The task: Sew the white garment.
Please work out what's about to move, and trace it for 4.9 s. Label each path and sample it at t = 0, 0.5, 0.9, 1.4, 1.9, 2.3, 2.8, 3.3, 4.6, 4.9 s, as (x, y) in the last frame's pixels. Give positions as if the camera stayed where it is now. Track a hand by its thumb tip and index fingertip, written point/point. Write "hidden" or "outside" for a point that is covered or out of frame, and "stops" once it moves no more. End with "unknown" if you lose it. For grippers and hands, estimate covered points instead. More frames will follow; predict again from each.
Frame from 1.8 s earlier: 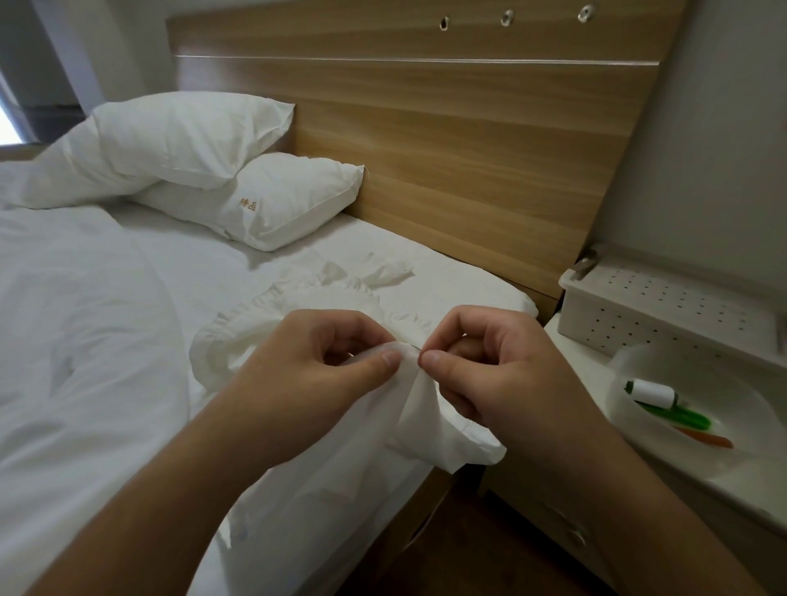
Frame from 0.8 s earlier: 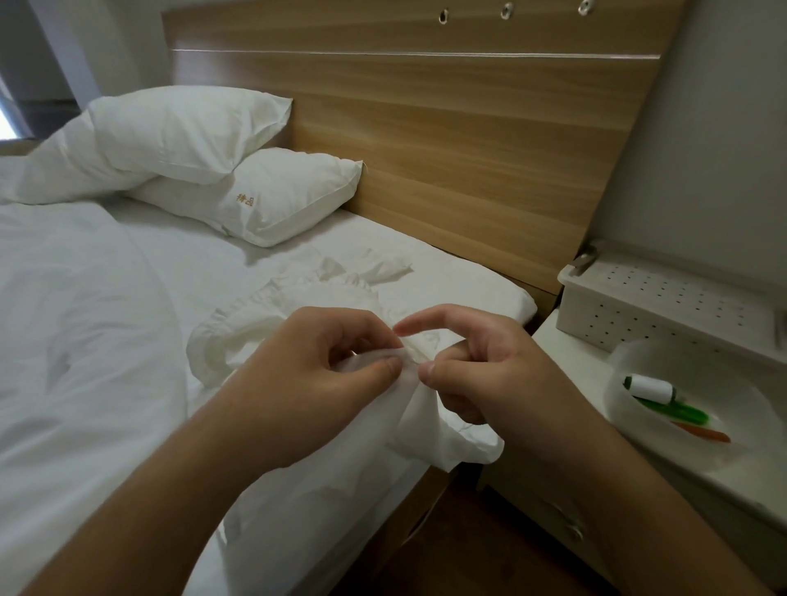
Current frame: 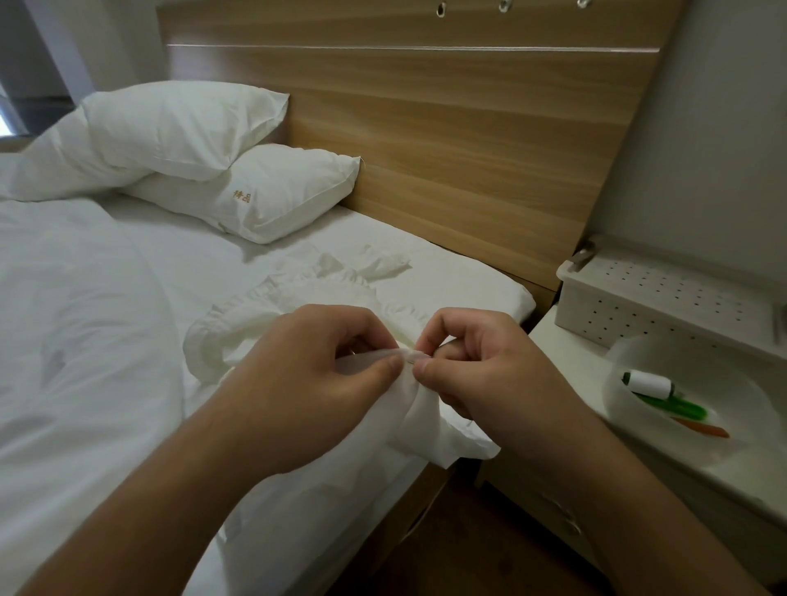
sewing needle with white thread: (411, 359) (409, 361) (410, 369) (413, 367) (407, 351) (411, 343) (402, 344) (392, 335) hidden (513, 312)
left hand: (401, 356)/(405, 363) (390, 350)/(398, 364) (392, 356)/(396, 369) (405, 351)/(404, 366) (406, 349)/(412, 361) (394, 332)/(400, 357) (397, 339)/(405, 359) (405, 336)/(409, 359) (421, 348)/(431, 367) (405, 354)/(414, 371)
right hand: (412, 362)/(418, 367) (411, 363)/(417, 372) (416, 377)/(423, 382) (419, 379)/(418, 380) (406, 359)/(402, 346) (426, 353)/(424, 352) (418, 360)/(425, 343) (403, 355)/(388, 324) (449, 306)/(460, 343) (492, 330)/(487, 308)

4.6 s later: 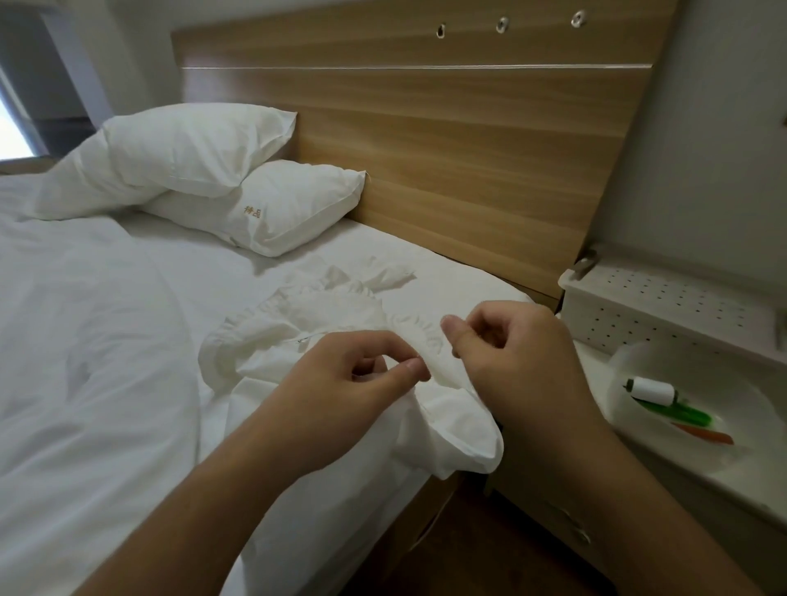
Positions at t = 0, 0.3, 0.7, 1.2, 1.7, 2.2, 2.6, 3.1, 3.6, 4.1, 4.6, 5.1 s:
sewing needle with white thread: hidden (512, 322) (514, 318) (517, 313) (521, 308) hidden hidden hidden hidden hidden (444, 346) (410, 360)
left hand: (423, 358)/(433, 375) (408, 363)/(417, 380) (410, 363)/(415, 381) (392, 355)/(399, 375) (375, 368)/(405, 366) (396, 374)/(414, 332) (396, 372)/(401, 345) (389, 362)/(397, 341) (399, 361)/(402, 348) (431, 359)/(414, 376) (393, 350)/(402, 363) (396, 350)/(411, 357)
right hand: (449, 317)/(461, 353) (493, 339)/(486, 318) (417, 362)/(417, 375) (485, 326)/(482, 340) (503, 306)/(491, 296) (415, 353)/(399, 372) (416, 348)/(413, 365) (424, 343)/(414, 357) (410, 359)/(409, 366) (406, 365)/(408, 369) (450, 344)/(411, 321) (418, 365)/(422, 378)

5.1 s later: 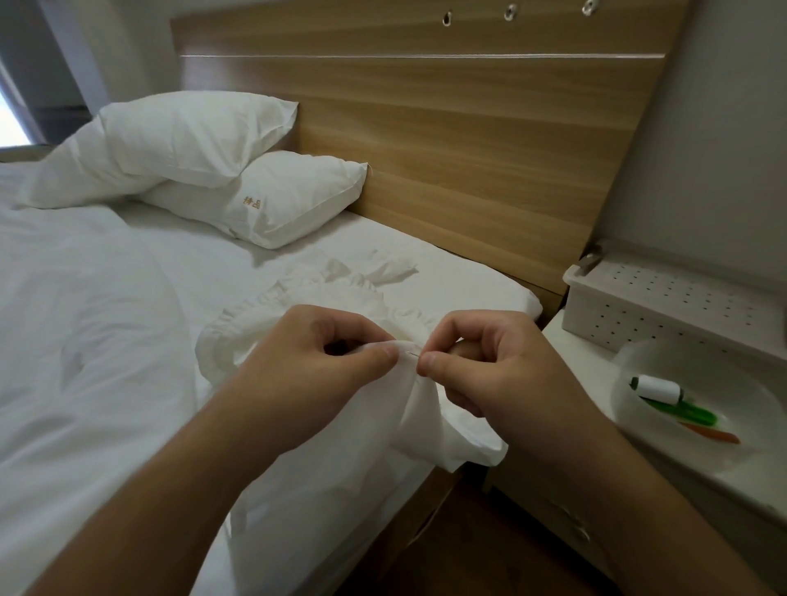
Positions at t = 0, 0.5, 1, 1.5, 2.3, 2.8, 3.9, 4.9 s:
sewing needle with white thread: (414, 354) (412, 358) (409, 357) (411, 362) hidden hidden (413, 362) (405, 340)
left hand: (400, 343)/(416, 351) (408, 343)/(419, 356) (403, 345)/(414, 359) (402, 351)/(413, 365) (401, 354)/(405, 369) (398, 351)/(399, 368) (414, 351)/(410, 369) (388, 338)/(399, 356)
right hand: (422, 359)/(426, 372) (419, 363)/(424, 374) (421, 361)/(422, 373) (416, 362)/(409, 359) (410, 354)/(411, 360) (420, 366)/(429, 380) (416, 363)/(424, 379) (420, 357)/(419, 365)

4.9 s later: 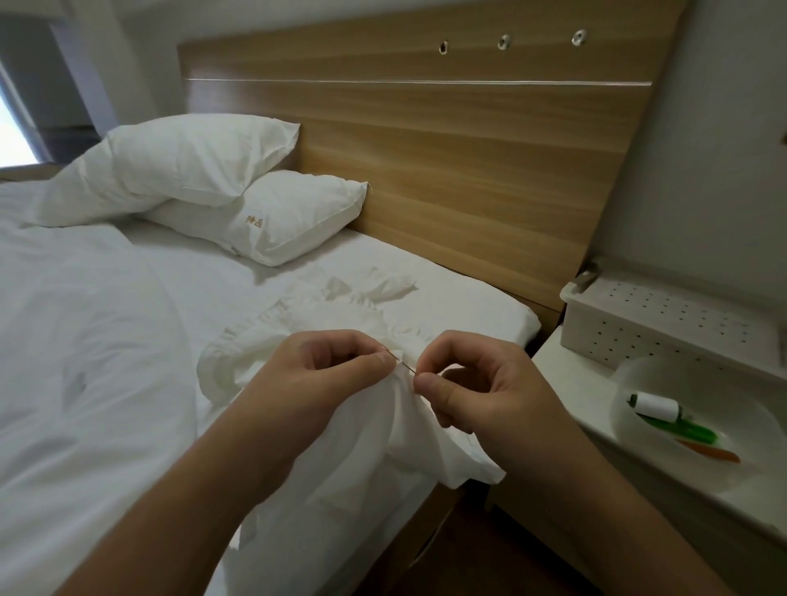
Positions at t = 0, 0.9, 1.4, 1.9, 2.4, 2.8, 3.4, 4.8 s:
white ruffled garment: (373, 428) (374, 433) (376, 440) (376, 446) (376, 444) (382, 447) (381, 445) (368, 433)
sewing needle with white thread: (403, 362) (399, 362) (397, 371) (463, 310) hidden hidden hidden hidden
left hand: (387, 361)/(398, 379) (400, 367)/(412, 383) (421, 388)/(409, 400) (396, 397)/(396, 413) (385, 389)/(391, 403) (417, 390)/(420, 401) (418, 383)/(415, 394) (360, 365)/(381, 352)
right hand: (418, 379)/(418, 387) (416, 370)/(413, 348) (405, 385)/(403, 375) (449, 332)/(439, 338) (438, 390)/(437, 347) (452, 338)/(453, 354) (430, 381)/(416, 367) (535, 332)/(524, 328)

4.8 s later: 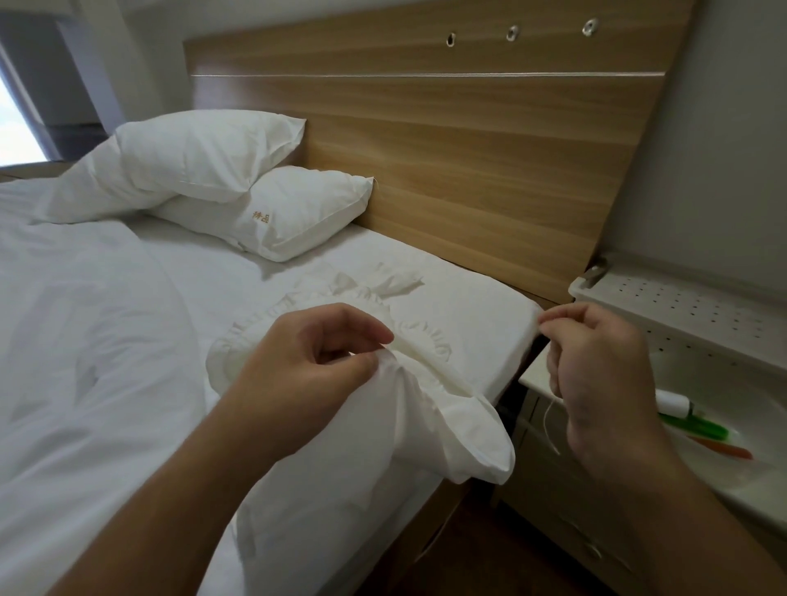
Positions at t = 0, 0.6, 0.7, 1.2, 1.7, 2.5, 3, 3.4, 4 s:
left hand: (370, 358)/(391, 344) (393, 370)/(414, 350) (390, 371)/(410, 355) (407, 367)/(413, 383) (419, 359)/(423, 372) (404, 357)/(421, 367) (405, 357)/(421, 369) (405, 362)/(421, 372) (402, 366)/(412, 380)
right hand: (545, 326)/(534, 321) (420, 367)/(411, 384) (422, 367)/(419, 382) (429, 360)/(430, 374) (408, 369)/(411, 369) (433, 371)/(441, 379) (435, 375)/(442, 383) (436, 377)/(416, 352) (432, 376)/(431, 388)

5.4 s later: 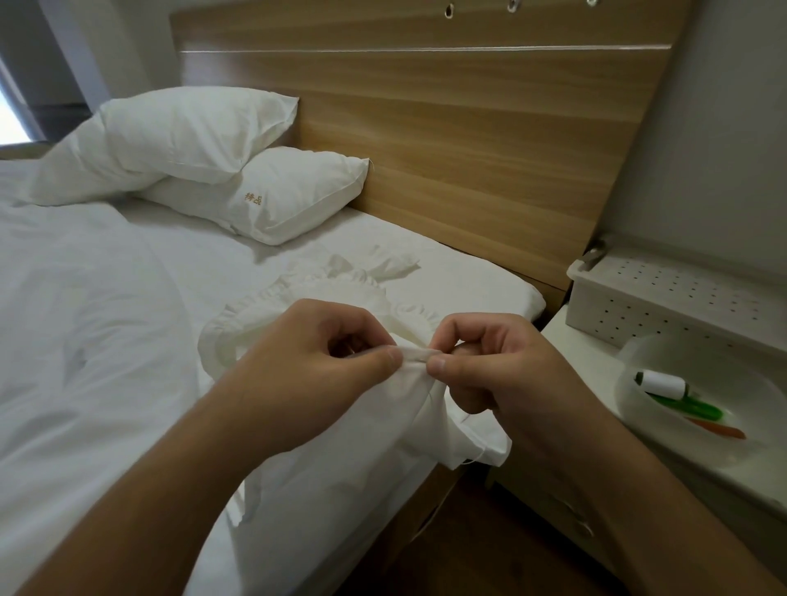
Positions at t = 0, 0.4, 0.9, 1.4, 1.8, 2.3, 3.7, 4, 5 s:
sewing needle with white thread: (419, 362) (420, 364) (415, 355) (410, 345) (406, 342) (401, 347) (489, 316) (498, 330) hidden
left hand: (400, 348)/(401, 366) (403, 352)/(404, 368) (410, 346)/(409, 361) (400, 345)/(412, 360) (408, 342)/(413, 361) (414, 355)/(411, 374) (413, 353)/(421, 369) (401, 342)/(410, 362) (349, 332)/(382, 312)
right hand: (430, 370)/(433, 376) (432, 375)/(431, 379) (418, 360)/(406, 355) (430, 356)/(427, 349) (424, 360)/(421, 362) (409, 355)/(405, 349) (470, 330)/(481, 339) (492, 351)/(493, 358) (574, 340)/(572, 344)

